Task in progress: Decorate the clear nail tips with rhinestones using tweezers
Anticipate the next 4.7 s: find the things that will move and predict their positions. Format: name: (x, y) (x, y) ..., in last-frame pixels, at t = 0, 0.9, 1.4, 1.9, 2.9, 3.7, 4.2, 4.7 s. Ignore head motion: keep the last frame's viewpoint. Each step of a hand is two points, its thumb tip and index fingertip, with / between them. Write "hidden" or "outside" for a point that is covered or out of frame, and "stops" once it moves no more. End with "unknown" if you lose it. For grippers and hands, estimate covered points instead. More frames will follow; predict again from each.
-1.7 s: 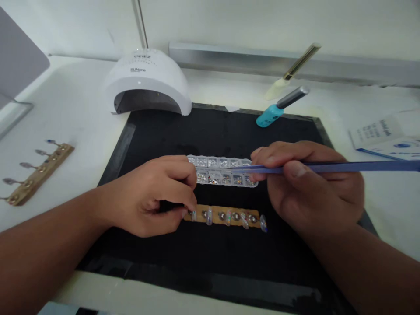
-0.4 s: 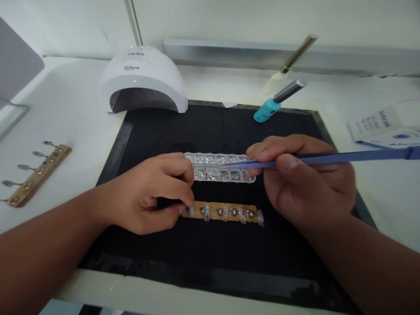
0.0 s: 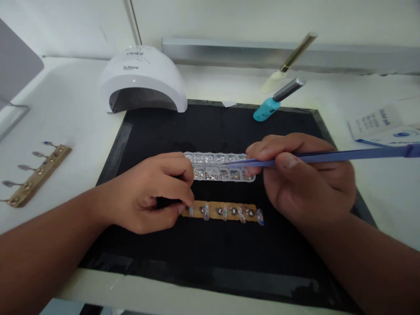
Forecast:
blue tweezers: (322, 157) (320, 158) (324, 157) (374, 154) (323, 182) (284, 181) (281, 184) (280, 185)
left hand: (182, 200)/(192, 210) (183, 199)/(190, 211) (181, 196)/(189, 206) (178, 185)/(188, 191) (219, 160)/(215, 168) stops
right hand: (277, 150)/(260, 156) (278, 149)/(260, 156) (281, 150)/(264, 156) (308, 153)/(290, 159) (257, 174)/(247, 178) (246, 179)/(238, 180) (245, 184)/(239, 184) (242, 185)/(236, 184)

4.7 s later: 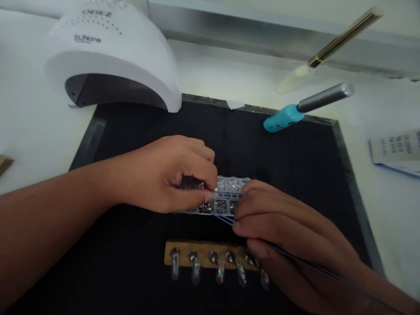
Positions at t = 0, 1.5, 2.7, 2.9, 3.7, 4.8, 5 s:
blue tweezers: (302, 261) (312, 262) (315, 264) (314, 266) (307, 265) (304, 266) (304, 267)
right hand: (243, 236)/(235, 238) (245, 232)/(235, 232) (245, 232)/(234, 230) (249, 235)/(237, 234) (250, 232)/(236, 235) (245, 234)/(235, 235) (244, 233)/(232, 234)

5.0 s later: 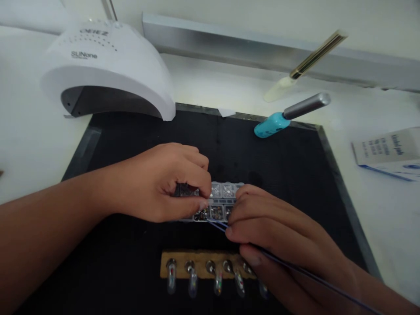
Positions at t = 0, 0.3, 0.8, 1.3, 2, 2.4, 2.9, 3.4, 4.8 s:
blue tweezers: (295, 270) (294, 269) (308, 257) hidden hidden hidden hidden hidden hidden
left hand: (204, 199)/(204, 206) (204, 200)/(204, 205) (205, 199)/(203, 206) (205, 204)/(204, 208) (191, 214)/(195, 209) (135, 277)/(150, 281) (129, 282)/outside (133, 282)/outside (135, 276)/(153, 303)
right hand: (238, 238)/(227, 240) (240, 244)/(231, 245) (245, 237)/(233, 240) (298, 236)/(274, 238) unknown

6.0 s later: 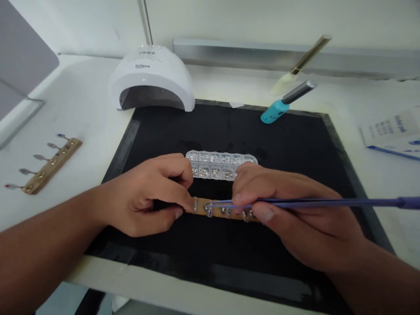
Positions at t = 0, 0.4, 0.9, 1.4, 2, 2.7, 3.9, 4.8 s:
blue tweezers: (315, 203) (333, 157) (330, 157) (340, 156) (346, 156) (346, 156) (345, 157) (349, 157)
left hand: (178, 203)/(191, 213) (180, 203)/(195, 215) (181, 203)/(193, 217) (178, 202)/(195, 212) (181, 203)/(195, 217) (179, 203)/(194, 216) (180, 202)/(197, 211) (181, 198)/(197, 206)
right hand: (245, 206)/(234, 213) (285, 149)/(273, 152) (274, 148)/(267, 152) (282, 146)/(269, 150) (280, 148)/(268, 151) (287, 148)/(270, 151) (281, 148)/(269, 152) (282, 148)/(271, 152)

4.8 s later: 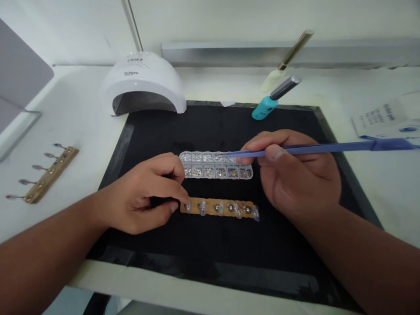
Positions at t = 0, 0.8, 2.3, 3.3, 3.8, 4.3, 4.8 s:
blue tweezers: (318, 149) (323, 150) (313, 181) stops
clear rhinestone compartment box: (216, 165) (216, 165) (216, 165) (227, 141) (227, 141) (227, 141) (213, 135)
left hand: (174, 198)/(189, 204) (173, 178)/(174, 186) (179, 164)/(181, 150) (211, 148)/(221, 129) (213, 151)/(230, 135) (217, 157)/(236, 145) (212, 149)/(232, 131)
right hand: (263, 144)/(254, 148) (271, 142)/(260, 138) (312, 149)/(306, 129) (380, 57)/outside (328, 82)/(378, 39) (319, 83)/(324, 66) (275, 107)/(274, 95)

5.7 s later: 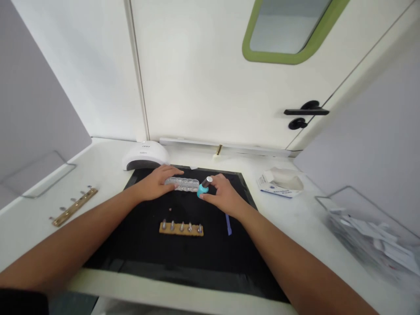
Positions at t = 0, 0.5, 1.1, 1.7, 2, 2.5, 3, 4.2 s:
turquoise nail gel bottle: (202, 190) (195, 195) (186, 201) (184, 203) (183, 202) (184, 204) stops
silver brush cap: (207, 182) (199, 188) (189, 195) (188, 196) (189, 195) (193, 191) (199, 189) (208, 211)
left hand: (180, 187)/(183, 176) (183, 204)/(186, 195) (186, 204)/(188, 196) (186, 206)/(188, 200) (185, 205)/(185, 200) (186, 206)/(187, 201) (186, 207)/(184, 203) (179, 213)/(182, 205)

